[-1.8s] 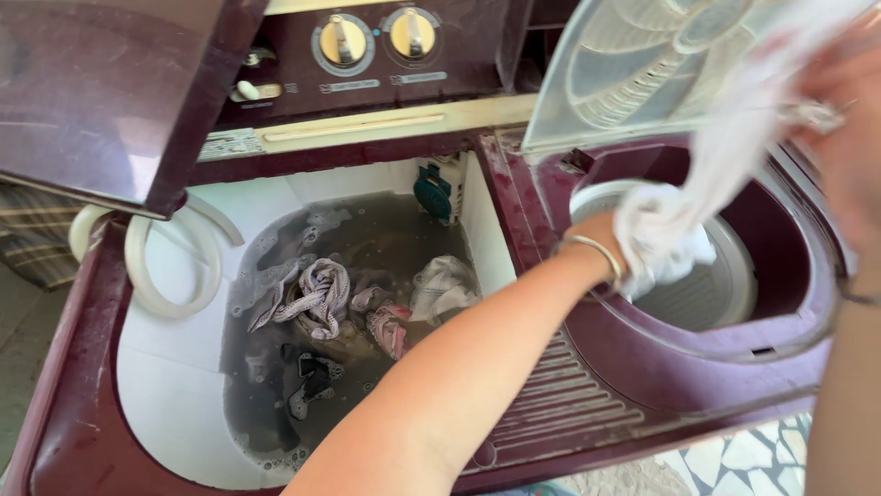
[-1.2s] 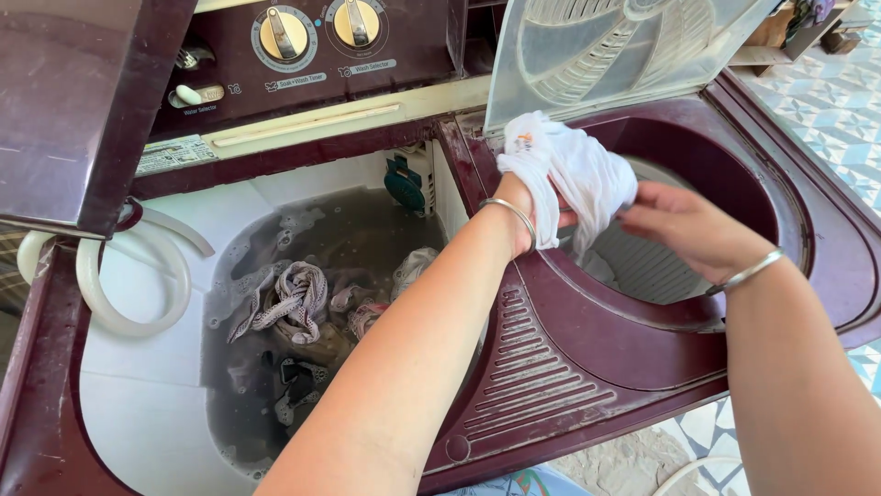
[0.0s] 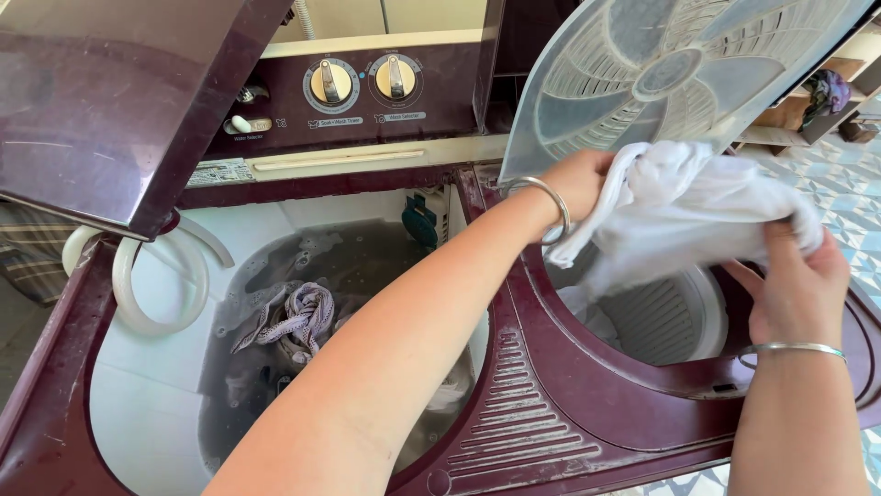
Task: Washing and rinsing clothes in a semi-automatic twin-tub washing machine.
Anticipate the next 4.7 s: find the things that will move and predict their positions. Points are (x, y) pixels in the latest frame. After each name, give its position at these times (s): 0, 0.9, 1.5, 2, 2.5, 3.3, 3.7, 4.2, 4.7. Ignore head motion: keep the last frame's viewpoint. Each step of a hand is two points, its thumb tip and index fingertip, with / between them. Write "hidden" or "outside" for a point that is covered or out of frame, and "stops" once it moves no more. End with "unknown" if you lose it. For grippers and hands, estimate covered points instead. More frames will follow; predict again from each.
plain white garment: (688, 207) (777, 225) (604, 231) (598, 258) (617, 247) (651, 260) (593, 320) hidden hidden
left hand: (635, 191)/(637, 190) (651, 302)/(644, 278) (585, 167)/(606, 183) (590, 206)/(590, 195) (562, 180)/(573, 183) (620, 264)/(600, 248) (458, 239)/(457, 232) (309, 278)/(314, 273) (400, 338)/(410, 316)
right hand: (773, 217)/(771, 209) (875, 227)/(878, 192) (660, 252)/(642, 253) (731, 232)/(731, 222) (678, 252)/(677, 240) (730, 257)/(728, 231) (686, 259)/(672, 241) (367, 322)/(356, 313) (426, 290)/(431, 274)

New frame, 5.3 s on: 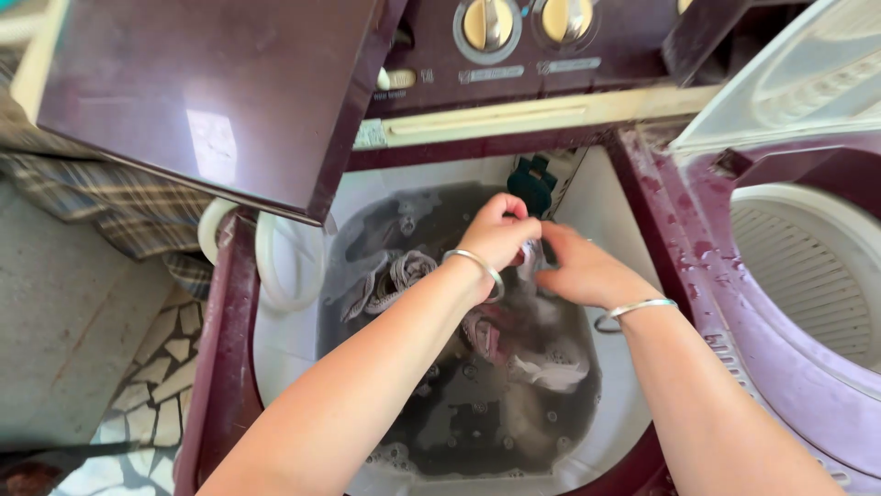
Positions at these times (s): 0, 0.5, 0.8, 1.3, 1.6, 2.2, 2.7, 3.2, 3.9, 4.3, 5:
white cloth with light blue stripes: (531, 262) (494, 178) (489, 257) (487, 256) (473, 228) (470, 242) (462, 296) (485, 280) hidden hidden (525, 238)
left hand: (541, 232)/(532, 220) (404, 30)/outside (398, 278)/(402, 251) (517, 295)/(510, 241) (474, 247)/(476, 218) (405, 200)/(431, 207) (480, 259)/(501, 234) (509, 238)/(533, 225) (505, 241)/(511, 247) (501, 252)/(505, 256) (479, 234)/(502, 211)
right hand: (542, 277)/(530, 234) (515, 273)/(526, 260) (537, 267)/(529, 239) (500, 278)/(498, 246) (546, 208)/(522, 205) (486, 247)/(458, 273) (455, 320)/(425, 303) (445, 319)/(448, 313) (454, 337)/(454, 318) (456, 343)/(459, 318) (541, 271)/(539, 245)

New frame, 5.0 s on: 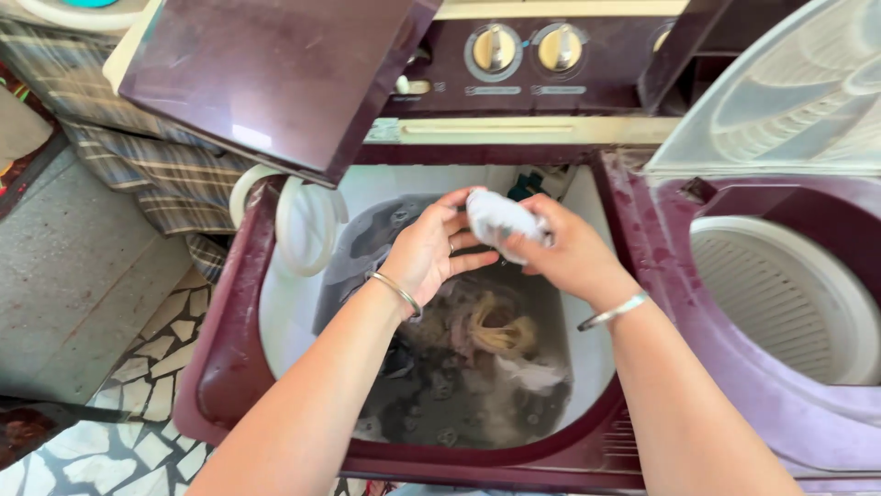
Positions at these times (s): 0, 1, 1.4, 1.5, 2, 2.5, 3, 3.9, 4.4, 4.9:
white cloth with light blue stripes: (504, 222) (829, 285) (845, 318) (872, 296) (816, 278) (770, 328) hidden hidden hidden hidden
beige garment with pink trim: (498, 332) (498, 332) (498, 332) (498, 332) (498, 332) (498, 332) (498, 332) (528, 316) (545, 285) (476, 234)
left hand: (462, 204)/(485, 193) (784, 225)/(823, 212) outside (857, 294)/(859, 258) (786, 124)/(806, 99) (710, 237)/(747, 223) (526, 274)/(532, 268) (513, 313)/(515, 307) (555, 252)/(550, 253) (453, 157)/(455, 169)
right hand: (510, 241)/(512, 223) outside outside outside outside outside/(865, 288) (572, 302)/(554, 291) (550, 297)/(537, 279) (548, 309)/(526, 287) (494, 309)/(481, 303)

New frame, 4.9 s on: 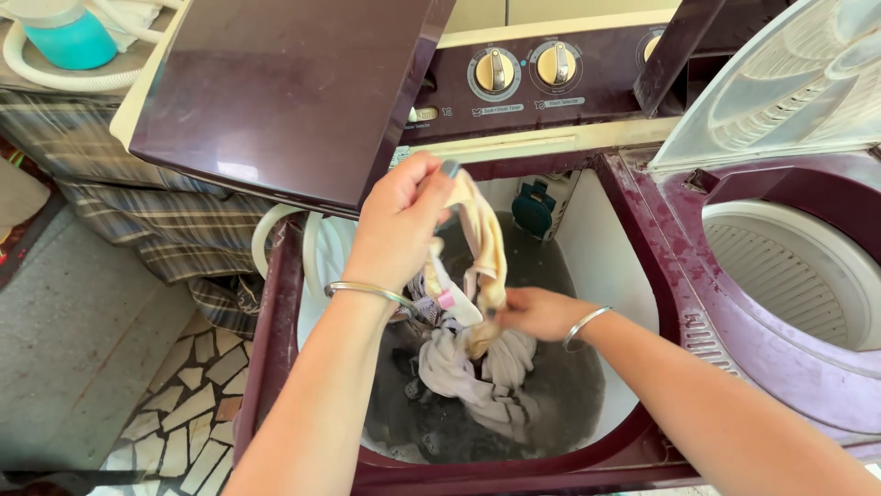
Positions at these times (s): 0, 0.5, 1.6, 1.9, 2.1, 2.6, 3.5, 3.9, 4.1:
beige garment with pink trim: (478, 248) (499, 235) (502, 221) (508, 223) (547, 209) (474, 226) (471, 262) (477, 264) (482, 259)
left hand: (449, 178)/(452, 188) (456, 285)/(452, 254) (462, 263)/(476, 230) (526, 293)/(528, 244) (514, 302)/(518, 286) (450, 200)/(465, 185) (461, 225)/(461, 218) (496, 257)/(491, 243) (513, 248)/(492, 250)
right hand: (500, 318)/(486, 313) (535, 211)/(529, 221) (513, 220)/(509, 214) (524, 215)/(510, 195) (583, 183)/(554, 163) (526, 222)/(497, 235) (499, 225)/(441, 254) (448, 315)/(453, 310) (454, 310)/(457, 309)

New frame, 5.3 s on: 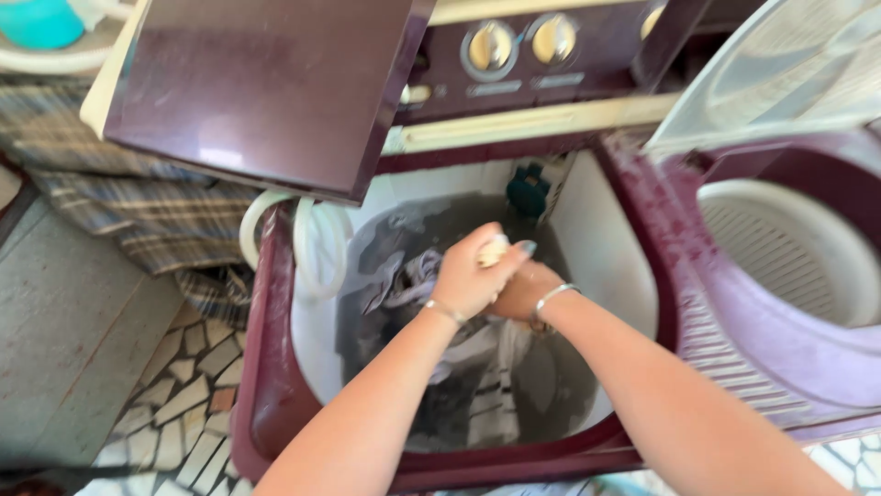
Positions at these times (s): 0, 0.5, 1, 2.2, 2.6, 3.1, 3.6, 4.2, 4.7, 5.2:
beige garment with pink trim: (493, 254) (807, 213) outside (730, 273) hidden hidden hidden hidden hidden hidden
white garment with black stripes: (491, 369) (491, 369) (491, 369) (491, 369) (491, 369) (497, 326) (503, 307) (555, 223) (547, 268) (602, 256)
left hand: (525, 256)/(501, 259) (758, 236)/(782, 179) (856, 178)/(867, 149) (720, 198)/(732, 183) (542, 256)/(546, 250) (503, 285)/(507, 274) (527, 281)/(515, 274) (582, 71)/(560, 86) (436, 173)/(417, 156) (537, 308)/(520, 204)
right hand: (489, 305)/(487, 286) (799, 231)/(840, 167) outside (824, 253)/(798, 233) (660, 253)/(633, 234) (560, 313)/(547, 306) (554, 291)/(541, 266) (526, 278)/(521, 258) (577, 216)/(562, 214) (613, 188)/(596, 173)

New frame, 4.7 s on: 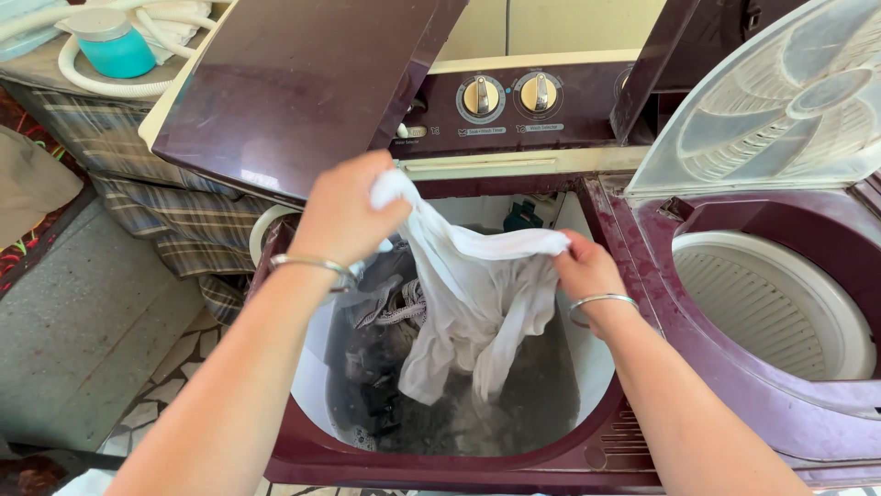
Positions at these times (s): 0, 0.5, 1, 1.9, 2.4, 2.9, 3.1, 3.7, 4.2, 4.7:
white garment with black stripes: (475, 289) (526, 285) (553, 242) (436, 222) (453, 227) (509, 238) (496, 223) (484, 252) (488, 286) (458, 341)
left hand: (404, 204)/(389, 188) (505, 335)/(496, 237) (542, 321)/(502, 255) (389, 198)/(399, 188) (425, 216)/(438, 209) (457, 320)/(453, 288) (454, 286)/(448, 280) (461, 214)/(474, 216) (518, 266)/(510, 243) (503, 320)/(513, 307)
right hand: (548, 251)/(536, 249) (569, 227)/(556, 212) (635, 223)/(609, 190) (547, 215)/(534, 219) (531, 210)/(479, 216) (549, 198)/(535, 198) (529, 197)/(537, 200) (500, 218)/(501, 224) (489, 236)/(471, 238) (455, 226)/(453, 226)

